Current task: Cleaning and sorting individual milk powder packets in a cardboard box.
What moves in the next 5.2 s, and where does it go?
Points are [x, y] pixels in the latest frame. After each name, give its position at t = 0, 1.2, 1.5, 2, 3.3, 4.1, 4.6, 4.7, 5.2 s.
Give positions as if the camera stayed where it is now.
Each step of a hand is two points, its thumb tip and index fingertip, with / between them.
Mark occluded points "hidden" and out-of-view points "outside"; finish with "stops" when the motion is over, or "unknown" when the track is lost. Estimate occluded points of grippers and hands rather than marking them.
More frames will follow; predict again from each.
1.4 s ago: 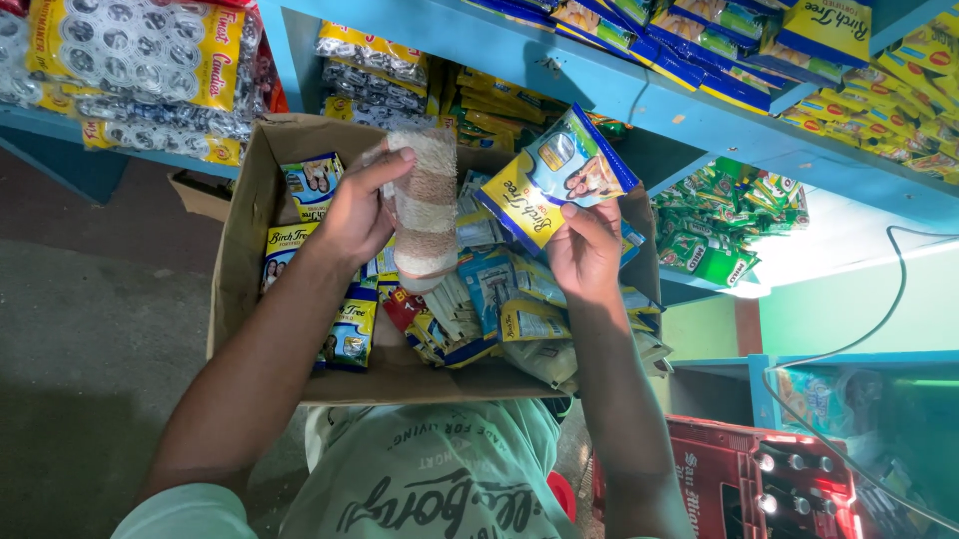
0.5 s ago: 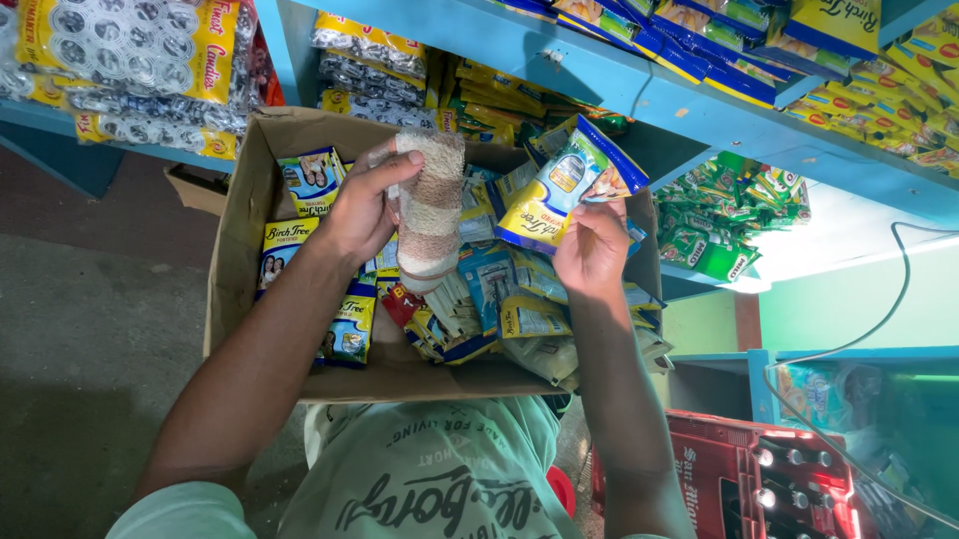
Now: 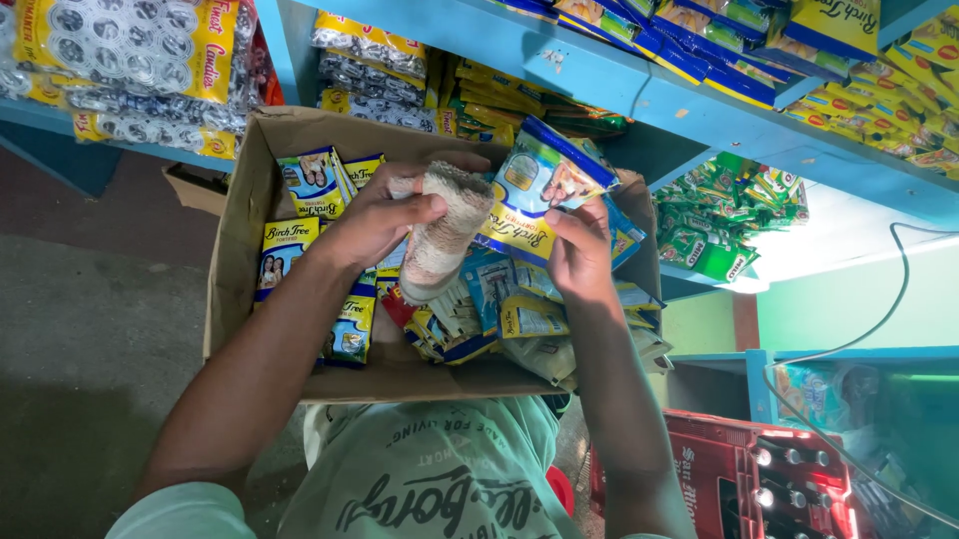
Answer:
beige and white striped cloth: [445, 228] [505, 241] [463, 183] [463, 182] [449, 222] [249, 229] [131, 345] [294, 123] [497, 240]
strip of yellow and blue Birch Tree milk packets: [542, 192] [512, 193] [509, 202] [510, 202] [521, 191] [436, 198] [232, 209] [431, 201] [564, 196]
left hand: [440, 214]/[470, 177] [498, 232]/[497, 219] [459, 184]/[455, 166] [461, 178]/[452, 165] [465, 190]/[467, 182] [236, 119]/[274, 82] [238, 95]/outside [231, 86]/outside [510, 235]/[518, 224]
right hand: [542, 218]/[557, 189] [548, 181]/[485, 215] [552, 196]/[467, 183] [535, 200]/[469, 184] [541, 211]/[494, 166] [368, 227]/[369, 150] [302, 252]/[271, 87] [478, 153]/[414, 121] [650, 167]/[581, 126]

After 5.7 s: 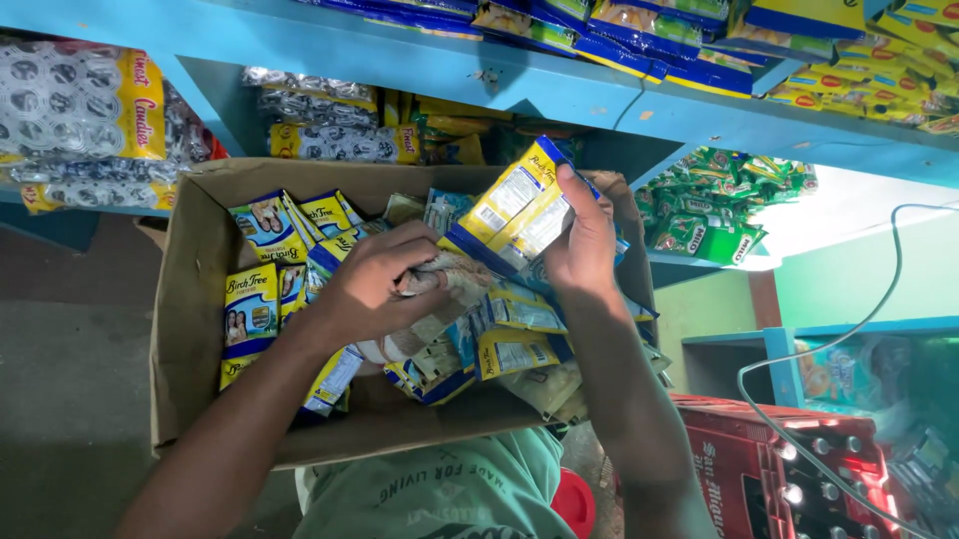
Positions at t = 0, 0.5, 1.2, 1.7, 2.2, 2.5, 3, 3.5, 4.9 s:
beige and white striped cloth: [439, 295] [446, 297] [456, 310] [433, 316] [432, 310] [433, 305] [440, 296] [371, 226] [486, 257]
strip of yellow and blue Birch Tree milk packets: [498, 228] [499, 225] [495, 223] [483, 215] [493, 207] [488, 207] [494, 206] [472, 233] [418, 231]
left hand: [455, 286]/[440, 279] [458, 285]/[442, 279] [463, 304]/[469, 284] [468, 298]/[459, 282] [456, 291]/[457, 275] [463, 288]/[454, 269] [461, 280]/[455, 259] [354, 191]/[368, 188] [480, 252]/[482, 224]
right hand: [563, 176]/[561, 173] [575, 164]/[571, 169] [580, 165]/[548, 156] [556, 185]/[506, 179] [537, 184]/[471, 158] [573, 174]/[486, 149] [575, 179]/[499, 150] [558, 179]/[492, 155] [518, 195]/[418, 198]

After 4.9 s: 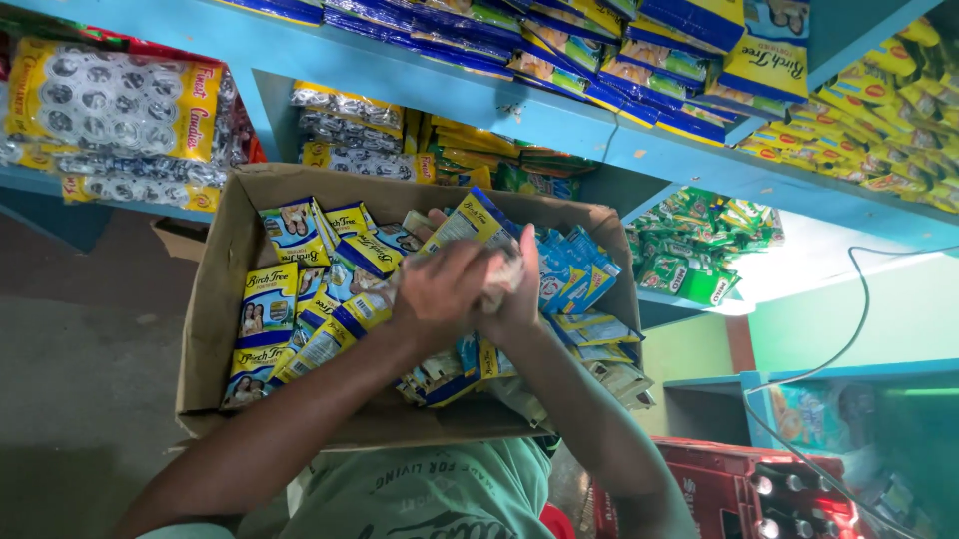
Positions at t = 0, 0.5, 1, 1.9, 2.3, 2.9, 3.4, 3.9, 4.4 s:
beige and white striped cloth: [501, 275] [477, 256] [469, 244] [458, 238] [428, 240] [415, 280] [388, 234] [444, 231] [439, 231]
strip of yellow and blue Birch Tree milk packets: [442, 247] [404, 251] [485, 277] [499, 250] [480, 262] [485, 246] [440, 284] [445, 294] [452, 280]
left hand: [495, 270]/[499, 246] [482, 254]/[481, 239] [477, 254]/[465, 229] [477, 242]/[470, 225] [450, 228]/[433, 227] [451, 260]/[433, 271] [396, 191]/[397, 185] [453, 236]/[450, 217] [451, 232]/[433, 209]
right hand: [532, 223]/[446, 218] [461, 300]/[452, 290] [474, 278]/[452, 256] [553, 234]/[505, 191] [566, 228]/[528, 182] [565, 222]/[506, 192] [537, 223]/[465, 203] [513, 229]/[440, 244] [536, 225]/[459, 221]

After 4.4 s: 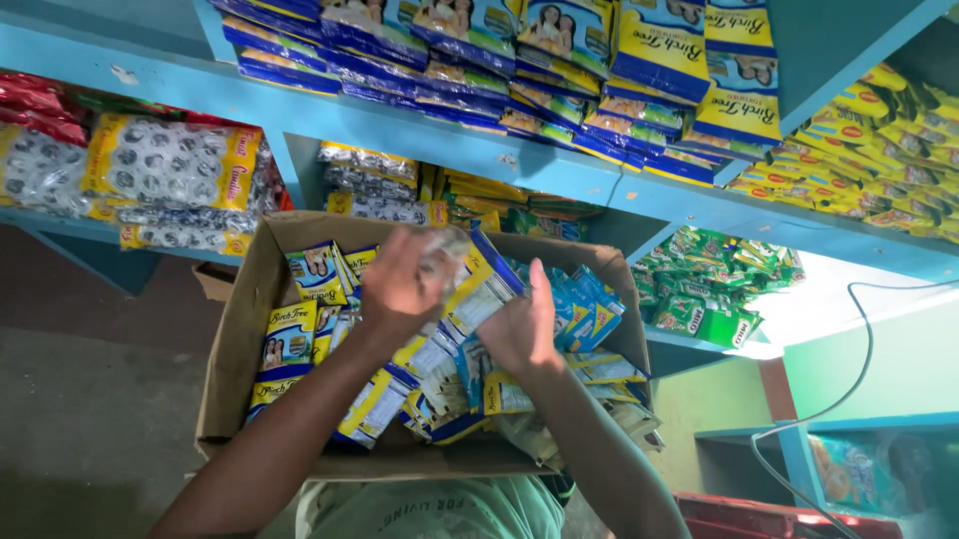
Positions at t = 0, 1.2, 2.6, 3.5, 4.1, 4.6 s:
beige and white striped cloth: [445, 260] [434, 261] [421, 305] [428, 301] [434, 325] [455, 281]
strip of yellow and blue Birch Tree milk packets: [457, 307] [475, 297] [493, 307] [473, 288] [509, 275] [495, 275]
left hand: [457, 261]/[440, 240] [447, 268]/[435, 256] [455, 293]/[455, 285] [458, 281]/[456, 280] [470, 316]/[440, 317] [470, 270]/[460, 263]
right hand: [538, 256]/[465, 251] [574, 264]/[526, 217] [623, 249]/[563, 199] [536, 231]/[480, 241] [562, 235]/[517, 215] [541, 239]/[501, 224]

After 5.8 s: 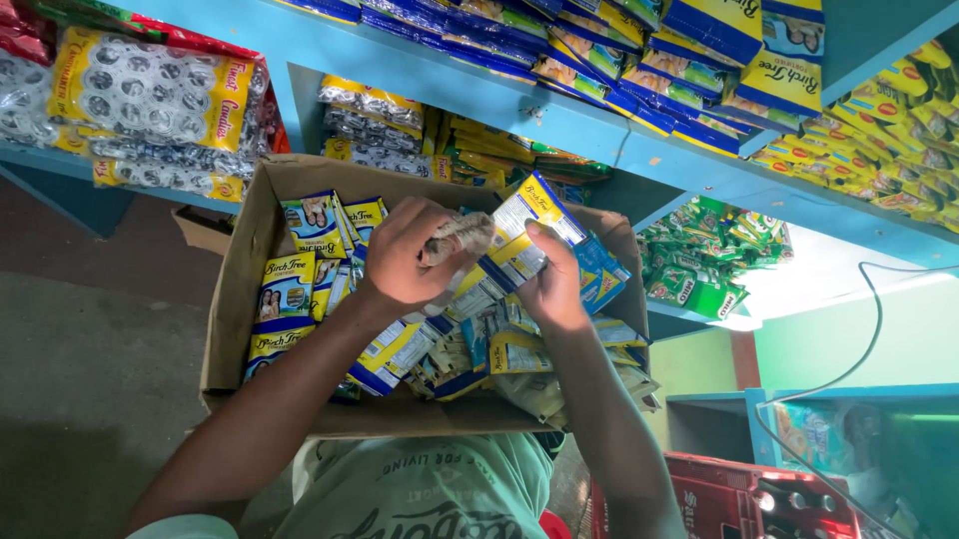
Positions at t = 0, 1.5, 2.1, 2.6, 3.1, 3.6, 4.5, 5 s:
beige and white striped cloth: [457, 243] [447, 295] [447, 302] [454, 304] [453, 304] [453, 304] [444, 227] [424, 220]
strip of yellow and blue Birch Tree milk packets: [491, 269] [515, 250] [522, 238] [526, 243] [525, 243] [525, 243] [494, 236] [453, 267]
left hand: [469, 234]/[457, 227] [472, 289]/[472, 277] [484, 291]/[471, 284] [487, 288]/[476, 282] [487, 288]/[478, 284] [484, 292]/[474, 287] [455, 222]/[448, 207] [431, 211]/[420, 203]
right hand: [501, 261]/[520, 229] [585, 208]/[543, 189] [598, 207]/[529, 184] [598, 210]/[540, 180] [597, 211]/[544, 181] [594, 210]/[546, 178] [565, 222]/[523, 203] [502, 255]/[467, 266]

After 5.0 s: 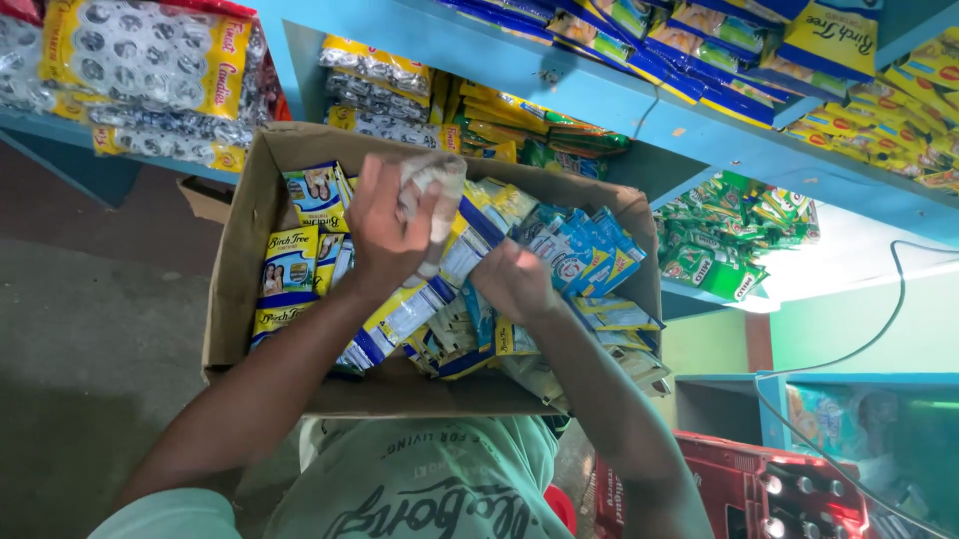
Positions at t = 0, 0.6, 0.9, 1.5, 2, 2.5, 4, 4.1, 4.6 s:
beige and white striped cloth: [432, 198] [451, 201] [479, 226] [466, 214] [491, 233] [504, 261] [459, 214] [441, 227] [438, 257]
strip of yellow and blue Birch Tree milk packets: [462, 247] [483, 237] [515, 216] [503, 217] [506, 223] [521, 203] [535, 206] stops
left hand: [439, 188]/[427, 179] [444, 213]/[451, 188] [486, 231]/[485, 207] [468, 212]/[463, 193] [487, 237]/[493, 220] [468, 257]/[518, 241] [474, 206]/[458, 204] [470, 206]/[463, 198] [462, 250]/[470, 227]
right hand: [513, 235]/[477, 246] [545, 224]/[482, 207] [593, 215]/[518, 188] [599, 217]/[519, 188] [561, 223]/[480, 216] [632, 207]/[545, 176] [637, 206]/[577, 179] [632, 204]/[572, 178] [635, 201]/[584, 167]

